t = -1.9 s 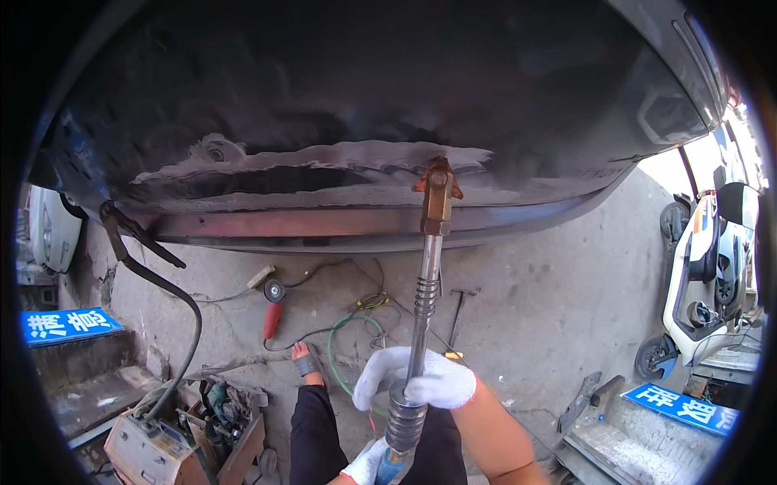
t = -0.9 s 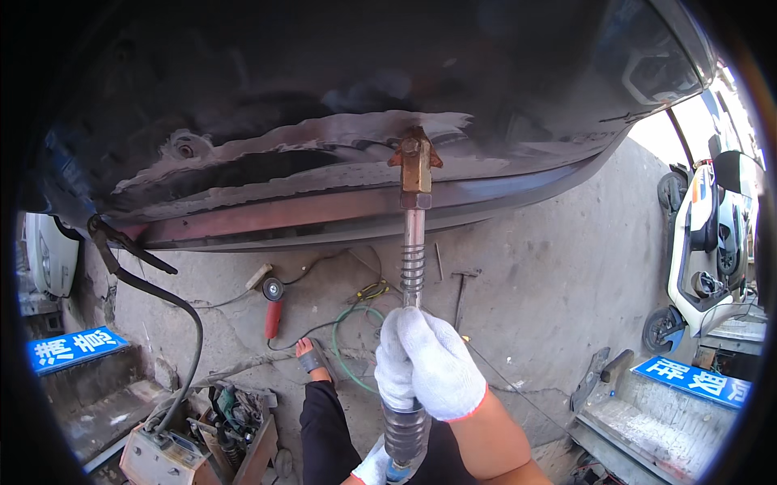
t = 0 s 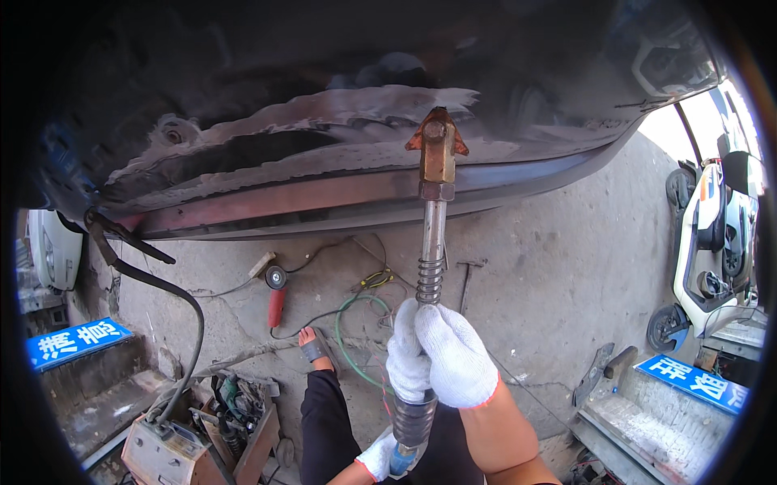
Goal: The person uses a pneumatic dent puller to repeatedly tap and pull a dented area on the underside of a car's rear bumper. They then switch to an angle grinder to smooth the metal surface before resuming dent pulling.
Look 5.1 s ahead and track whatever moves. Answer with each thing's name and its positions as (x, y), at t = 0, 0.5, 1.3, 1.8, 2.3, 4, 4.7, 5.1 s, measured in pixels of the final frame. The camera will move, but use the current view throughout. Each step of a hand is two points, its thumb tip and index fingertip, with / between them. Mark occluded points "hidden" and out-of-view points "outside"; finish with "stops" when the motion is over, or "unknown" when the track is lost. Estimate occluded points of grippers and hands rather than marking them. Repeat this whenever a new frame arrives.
slide hammer dent puller with copper tip and blue handle: (431, 269) (434, 264) (430, 268) (415, 260) (431, 279) (436, 269) (440, 261) (424, 259)
right hand: (416, 303)/(409, 343) (420, 311)/(413, 337) (448, 285)/(419, 329) (402, 289)/(392, 323) (421, 312)/(410, 331) (385, 359)/(390, 360) (460, 270)/(432, 326) (434, 283)/(414, 327)

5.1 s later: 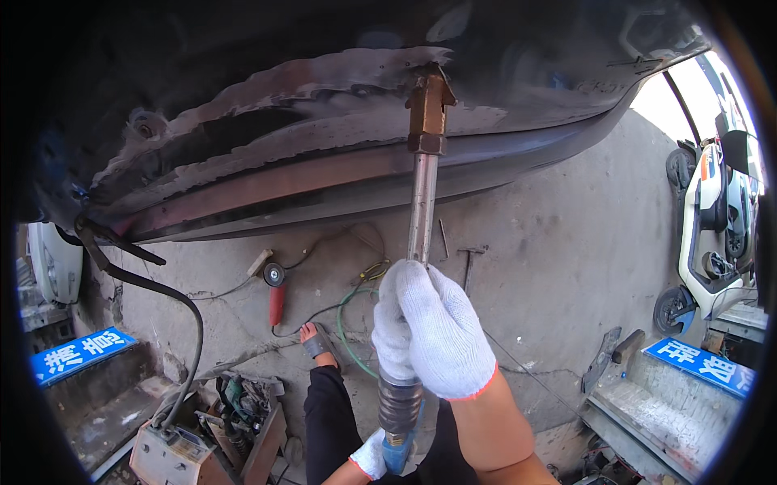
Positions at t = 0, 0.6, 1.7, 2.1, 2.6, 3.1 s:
slide hammer dent puller with copper tip and blue handle: (419, 242) (407, 253) (410, 252) (405, 248) (402, 240) (436, 275)
right hand: (420, 263)/(402, 314) (385, 290)/(372, 325) (340, 347)/(360, 346) (395, 271)/(374, 318) (363, 276)/(361, 323) (395, 315)/(382, 333)

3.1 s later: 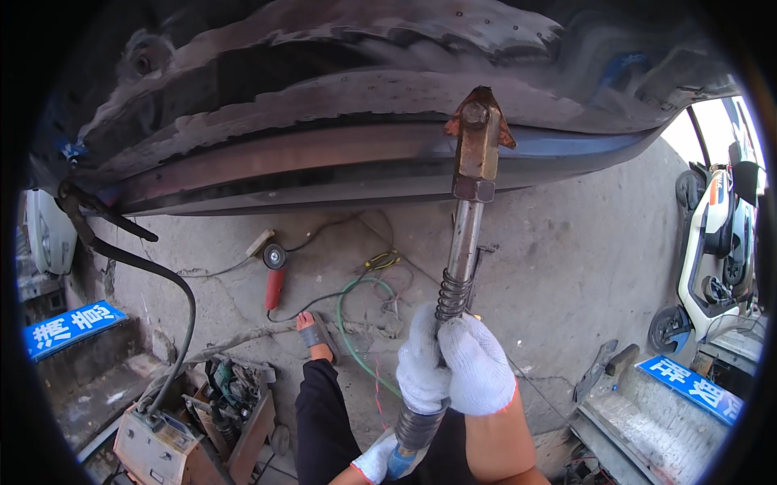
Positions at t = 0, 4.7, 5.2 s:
slide hammer dent puller with copper tip and blue handle: (459, 276) (412, 245) (413, 232)
left hand: (410, 426)/(420, 430) (386, 427)/(402, 438) (390, 425)/(407, 433)
right hand: (439, 324)/(422, 344) (331, 337)/(342, 330) (422, 262)/(389, 346)

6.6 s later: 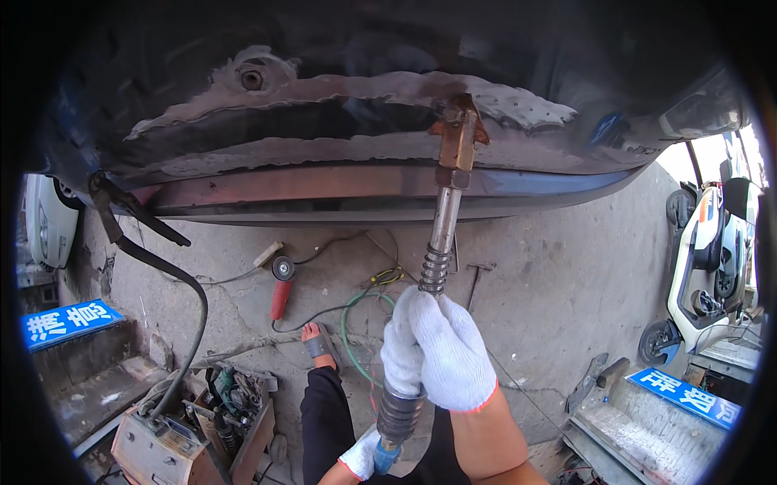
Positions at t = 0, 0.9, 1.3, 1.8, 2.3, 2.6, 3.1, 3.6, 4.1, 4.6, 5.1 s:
slide hammer dent puller with copper tip and blue handle: (436, 262) (440, 275) (423, 264) (402, 275) (468, 262) (474, 262) (475, 262) (481, 266) (471, 268) (468, 260) (475, 261)
left hand: (386, 428)/(398, 436) (398, 430)/(408, 437) (394, 435)/(404, 442) (399, 432)/(407, 437) (410, 429)/(417, 435) (417, 427)/(422, 431) (420, 427)/(426, 433) (424, 427)/(436, 438) (420, 429)/(437, 439) (423, 426)/(441, 432) (421, 433)/(431, 439)
right hand: (414, 294)/(407, 332) (384, 386)/(383, 371) (458, 271)/(445, 349) (446, 315)/(438, 358) (484, 282)/(471, 327) (490, 282)/(476, 327) (488, 288)/(479, 323) (445, 342)/(453, 348) (443, 383)/(444, 380) (498, 304)/(477, 327) (495, 303)/(479, 335)

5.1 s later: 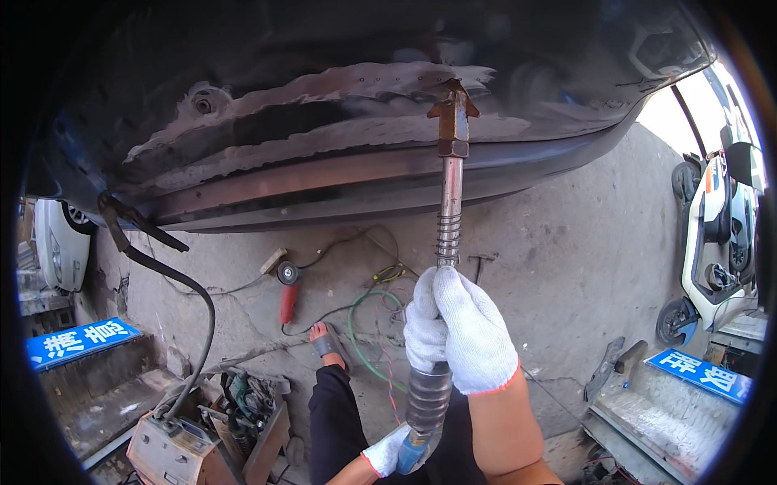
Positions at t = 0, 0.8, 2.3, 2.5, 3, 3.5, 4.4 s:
slide hammer dent puller with copper tip and blue handle: (448, 242) (455, 239) (476, 289) (469, 273) (457, 236) (442, 246) (461, 238)
left hand: (418, 424)/(429, 430) (417, 420)/(428, 428) (422, 421)/(429, 430) (421, 417)/(430, 426) (426, 408)/(434, 412) (418, 405)/(430, 413) (421, 410)/(432, 418)
right hand: (440, 272)/(427, 306) (443, 265)/(428, 303) (462, 307)/(452, 328) (462, 288)/(446, 316) (456, 259)/(441, 292) (410, 323)/(413, 325) (476, 218)/(467, 287)

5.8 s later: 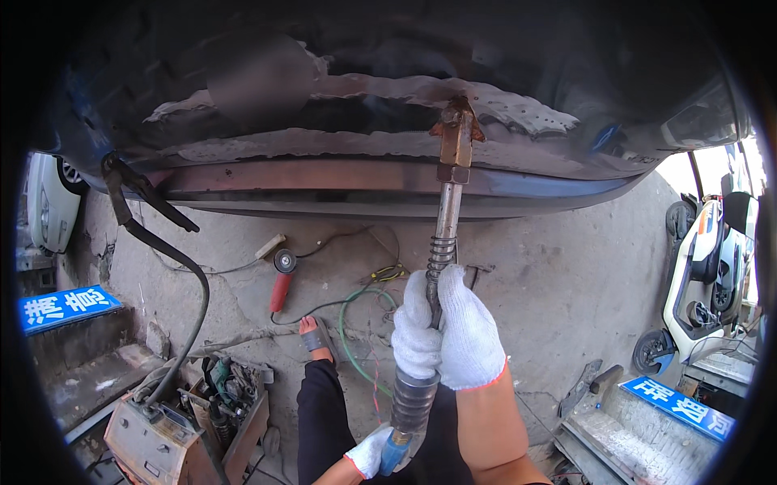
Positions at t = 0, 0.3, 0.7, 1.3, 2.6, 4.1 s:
slide hammer dent puller with copper tip and blue handle: (441, 261) (442, 273) (436, 275) (423, 261) (425, 261) (428, 272)
right hand: (455, 258)/(422, 316) (381, 364)/(384, 364) (381, 373)/(393, 362) (441, 277)/(421, 329) (414, 289)/(397, 320) (414, 301)/(401, 338)

